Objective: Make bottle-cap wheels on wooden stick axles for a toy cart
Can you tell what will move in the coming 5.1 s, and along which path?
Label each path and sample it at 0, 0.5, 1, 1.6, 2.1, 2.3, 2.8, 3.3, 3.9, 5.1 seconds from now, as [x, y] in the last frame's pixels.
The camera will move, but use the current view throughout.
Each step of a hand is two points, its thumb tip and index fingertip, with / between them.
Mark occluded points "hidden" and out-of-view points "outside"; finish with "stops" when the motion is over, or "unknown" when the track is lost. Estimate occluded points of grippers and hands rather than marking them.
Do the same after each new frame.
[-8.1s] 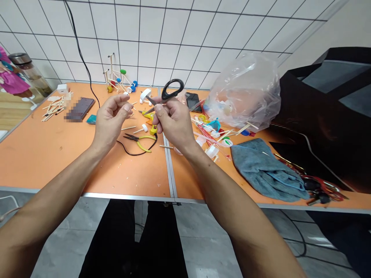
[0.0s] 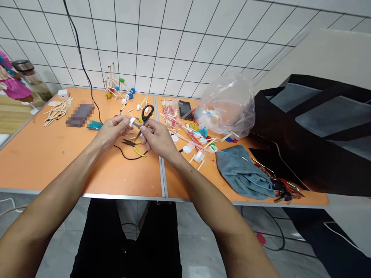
black-handled scissors: [143, 123] [144, 127] [139, 124] [138, 122] [141, 122] [144, 117] [137, 118] [129, 123] [140, 122] [130, 120]
white bottle cap: [132, 121] [132, 122] [130, 125] [129, 122] [130, 122] [121, 115] [125, 118] [128, 121] [128, 122] [121, 119]
left hand: [133, 118]/[132, 121] [134, 123]/[134, 121] [135, 121]/[131, 126] [132, 117]/[130, 123] [132, 122]/[130, 117] [124, 112]/[122, 109] [128, 113]/[126, 114] [133, 118]/[128, 120] [135, 118]/[129, 121] [121, 100]/[122, 117]
right hand: [137, 126]/[142, 132] [134, 124]/[143, 132] [136, 130]/[140, 134] [137, 129]/[139, 133] [136, 127]/[139, 132] [140, 124]/[138, 129] [138, 127]/[134, 129] [141, 131]/[133, 128] [133, 125]/[136, 133] [137, 127]/[130, 127]

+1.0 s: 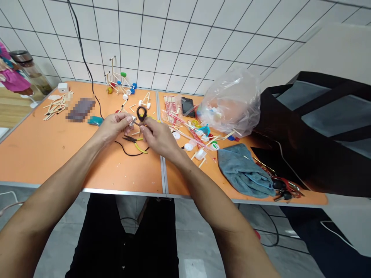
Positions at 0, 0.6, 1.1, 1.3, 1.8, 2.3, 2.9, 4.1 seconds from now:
black-handled scissors: [141, 120] [140, 118] [143, 118] [146, 113] [139, 114] [131, 119] [142, 118] [132, 115]
white bottle cap: [132, 120] [131, 118] [132, 117] [123, 110] [127, 113] [130, 117] [130, 118] [123, 114]
left hand: [137, 117]/[133, 122] [134, 113]/[132, 119] [134, 117]/[132, 112] [126, 107]/[124, 104] [130, 109]/[127, 109] [135, 113]/[130, 116] [137, 114]/[131, 116] [123, 95]/[123, 112]
right hand: [138, 126]/[142, 130] [139, 125]/[140, 129] [137, 123]/[141, 128] [142, 120]/[139, 125] [140, 123]/[136, 125] [143, 127]/[135, 124] [135, 120]/[137, 129] [138, 123]/[131, 123]

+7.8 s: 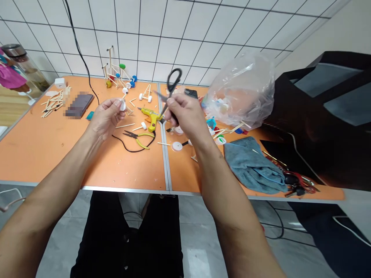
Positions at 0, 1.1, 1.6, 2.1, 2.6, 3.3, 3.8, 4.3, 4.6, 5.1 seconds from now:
black-handled scissors: [169, 97] [176, 117] stops
white bottle cap: [122, 105] [126, 107] [126, 106] [126, 107] [133, 110] [133, 107] [134, 108] [135, 109] stops
white bottle cap: [144, 125] hidden hidden hidden hidden hidden hidden hidden [149, 115] [149, 116]
short wooden stick: [137, 128] hidden hidden [133, 111] hidden hidden hidden hidden [143, 113] hidden
left hand: [129, 97]/[120, 104] [126, 103]/[123, 105] [125, 104]/[123, 104] [129, 103]/[123, 104] [136, 110]/[129, 108] [134, 106]/[129, 106] [136, 106]/[130, 107] [139, 108]/[133, 108] [139, 109]/[135, 108] [139, 110]/[138, 107]
right hand: [161, 97]/[161, 109] [140, 123]/[138, 127] [139, 123]/[138, 127] [139, 114]/[132, 115] [139, 112]/[133, 113] [140, 111]/[133, 111] [140, 112]/[133, 112] [138, 112]/[134, 113] [137, 109]/[135, 115] [134, 110]/[137, 116]

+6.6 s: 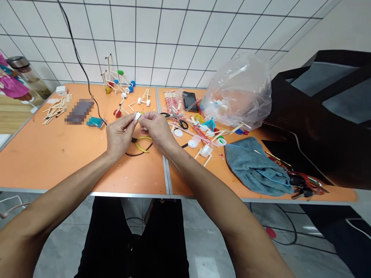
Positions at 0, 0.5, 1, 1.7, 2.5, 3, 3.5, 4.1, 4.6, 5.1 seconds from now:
white bottle cap: [137, 117] [138, 116] [137, 117] [139, 118] [139, 119] [138, 118] [136, 117] [133, 117] [132, 123] hidden
white bottle cap: [150, 121] [150, 121] [149, 123] [147, 129] [170, 178] stops
short wooden stick: hidden hidden hidden [143, 124] hidden hidden [140, 121] [146, 111] [147, 121] [149, 119]
left hand: [138, 119]/[140, 114] [140, 118]/[140, 114] [138, 120]/[140, 115] [139, 120]/[141, 116] [146, 121]/[139, 120] [146, 123]/[139, 117] [142, 122]/[138, 115] [135, 114]/[134, 109] [134, 113]/[130, 121] [144, 144]/[135, 143]
right hand: [136, 119]/[140, 122] [136, 119]/[140, 123] [138, 118]/[140, 123] [135, 122]/[142, 124] [136, 123]/[142, 124] [139, 121]/[141, 124] [139, 120]/[141, 124] [139, 114]/[142, 106] [137, 110]/[146, 109] [142, 104]/[153, 108]

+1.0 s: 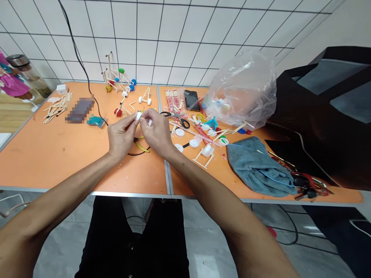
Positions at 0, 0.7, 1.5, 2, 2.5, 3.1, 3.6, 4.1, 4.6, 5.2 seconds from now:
white bottle cap: [139, 116] [140, 117] [140, 118] [139, 117] [137, 116] [134, 116] [133, 123] hidden hidden hidden
white bottle cap: [150, 122] [148, 128] [172, 178] [172, 178] [172, 178] [172, 178] [172, 178] [172, 178] [172, 178] [176, 183]
short wooden stick: hidden [144, 123] hidden hidden [142, 120] [147, 110] [148, 120] stops
left hand: [139, 119]/[141, 114] [140, 119]/[142, 115] [147, 120]/[140, 119] [147, 122]/[140, 117] [143, 121]/[139, 114] [136, 113]/[135, 108] [135, 112]/[131, 120] [145, 143]/[136, 142] [164, 176]/[168, 174] [167, 182]/[170, 184]
right hand: [139, 118]/[141, 122] [136, 121]/[143, 123] [137, 123]/[143, 123] [140, 120]/[142, 123] [140, 120]/[142, 123] [140, 113]/[143, 105] [138, 109]/[148, 108] [143, 103]/[154, 107] [143, 103]/[154, 107] [139, 104]/[152, 107]

